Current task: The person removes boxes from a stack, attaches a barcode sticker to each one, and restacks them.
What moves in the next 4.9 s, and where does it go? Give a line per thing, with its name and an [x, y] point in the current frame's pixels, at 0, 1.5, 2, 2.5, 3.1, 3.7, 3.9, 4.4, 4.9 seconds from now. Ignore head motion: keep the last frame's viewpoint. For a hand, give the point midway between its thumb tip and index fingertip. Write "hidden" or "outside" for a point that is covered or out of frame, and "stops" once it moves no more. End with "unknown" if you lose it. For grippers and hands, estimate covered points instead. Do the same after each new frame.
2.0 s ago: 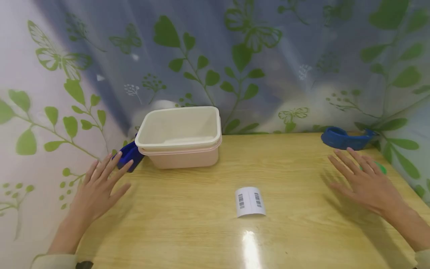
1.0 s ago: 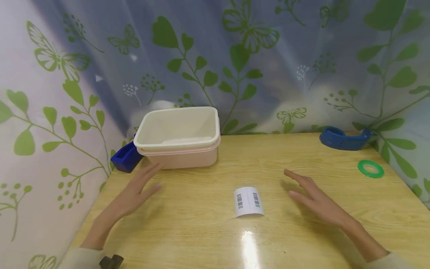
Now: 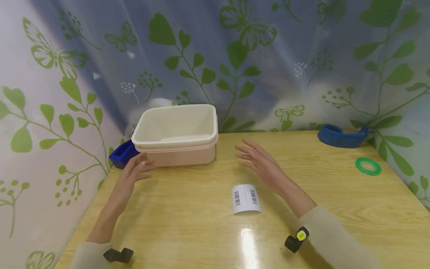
white plastic tub: [176, 129] [176, 128] [174, 127] [175, 127] [172, 116] [196, 104] [216, 103] [267, 106] [278, 118]
left hand: [148, 156] [145, 143] [144, 144] [143, 143] [130, 123] [147, 110] [167, 109] [217, 113] [233, 126]
right hand: [244, 144] [208, 137] [208, 133] [208, 130] [211, 117] [242, 107] [261, 111] [313, 115] [321, 125]

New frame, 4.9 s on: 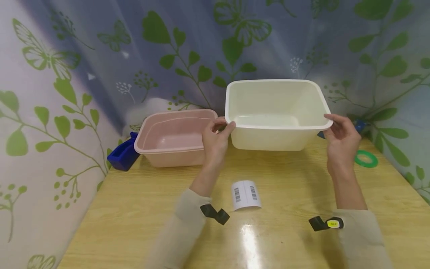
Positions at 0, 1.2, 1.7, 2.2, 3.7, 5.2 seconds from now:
white plastic tub: [276, 114] [274, 133] [273, 130] stops
white barcode sticker: [253, 193] [253, 193] [253, 193] [253, 193] [234, 169] [234, 164]
white barcode sticker: [238, 195] [238, 195] [238, 195] [238, 195] [227, 176] [230, 172]
sticker backing sheet: [246, 194] [246, 194] [246, 194] [246, 194] [229, 172] [230, 166]
left hand: [231, 123] [235, 138] [236, 144] [242, 181] [228, 165] [231, 162]
right hand: [318, 120] [313, 130] [324, 126] [286, 137] [232, 163] [231, 161]

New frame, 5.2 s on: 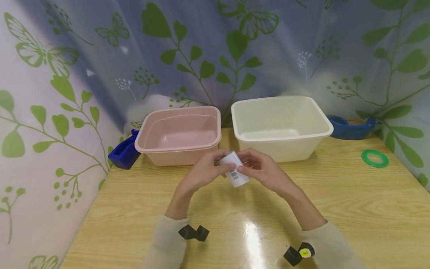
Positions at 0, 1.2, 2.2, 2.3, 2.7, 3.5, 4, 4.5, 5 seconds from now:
white barcode sticker: [239, 166] [244, 162] [261, 149] [261, 149] [250, 156] [232, 165] [214, 166] [194, 173] [190, 173]
white barcode sticker: [234, 174] [230, 172] [212, 172] [216, 177] [226, 188] [223, 203] stops
sticker backing sheet: [234, 169] [236, 166] [218, 168] [221, 173] [233, 186] [236, 190] stops
left hand: [235, 163] [230, 161] [216, 162] [221, 167] [231, 177] [218, 161] [208, 163] [188, 166] [183, 168]
right hand: [235, 161] [241, 158] [262, 145] [261, 146] [251, 152] [234, 159] [220, 161] [202, 173] [196, 174]

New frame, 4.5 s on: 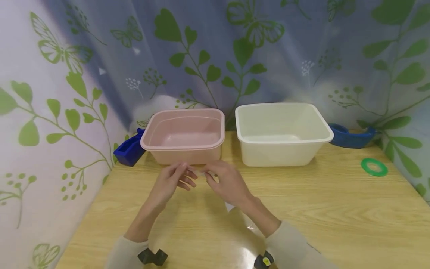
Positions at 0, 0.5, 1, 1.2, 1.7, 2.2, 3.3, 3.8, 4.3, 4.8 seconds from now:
white barcode sticker: [197, 171] [193, 171] [185, 166] [182, 167] [179, 165] [180, 161] stops
left hand: [191, 165] [186, 167] [178, 168] [173, 168] [171, 165] [173, 161] [172, 158] [173, 161] [177, 160] [177, 157]
right hand: [204, 172] [199, 173] [197, 168] [196, 164] [191, 164] [190, 163] [193, 159] [196, 160] [194, 160] [192, 157]

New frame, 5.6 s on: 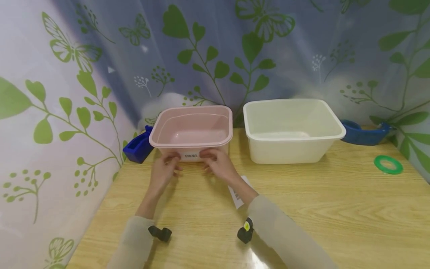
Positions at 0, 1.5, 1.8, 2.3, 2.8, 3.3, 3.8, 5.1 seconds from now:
white barcode sticker: [236, 197] [236, 197] [236, 197] [236, 197] [236, 197] [239, 196] [236, 186] [239, 158]
sticker backing sheet: [241, 191] [241, 191] [241, 191] [241, 191] [241, 191] [245, 194] [238, 180] [239, 157]
left hand: [181, 155] [183, 154] [191, 156] [211, 169] [235, 176] [243, 179] [233, 170] [239, 162]
right hand: [202, 155] [200, 156] [197, 162] [219, 167] [246, 158] [252, 163] [251, 162] [246, 167]

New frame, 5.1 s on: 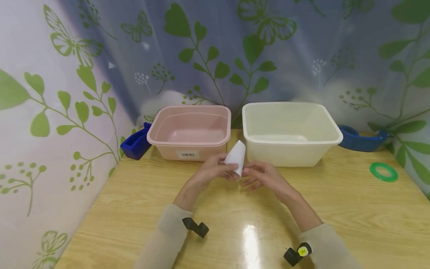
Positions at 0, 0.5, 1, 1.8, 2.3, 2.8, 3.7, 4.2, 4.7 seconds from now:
white barcode sticker: [234, 160] [235, 162] [236, 163] [245, 169] [252, 169] [257, 168] [256, 159] [258, 160] [271, 170]
sticker backing sheet: [235, 158] [236, 161] [236, 162] [236, 162] [234, 166] [236, 170] [237, 177] [233, 179] [230, 185]
left hand: [236, 163] [238, 165] [238, 165] [233, 163] [231, 167] [231, 170] [231, 177] [225, 175] [242, 165]
right hand: [242, 168] [241, 168] [241, 168] [248, 169] [255, 167] [259, 163] [260, 160] [264, 162] [277, 168]

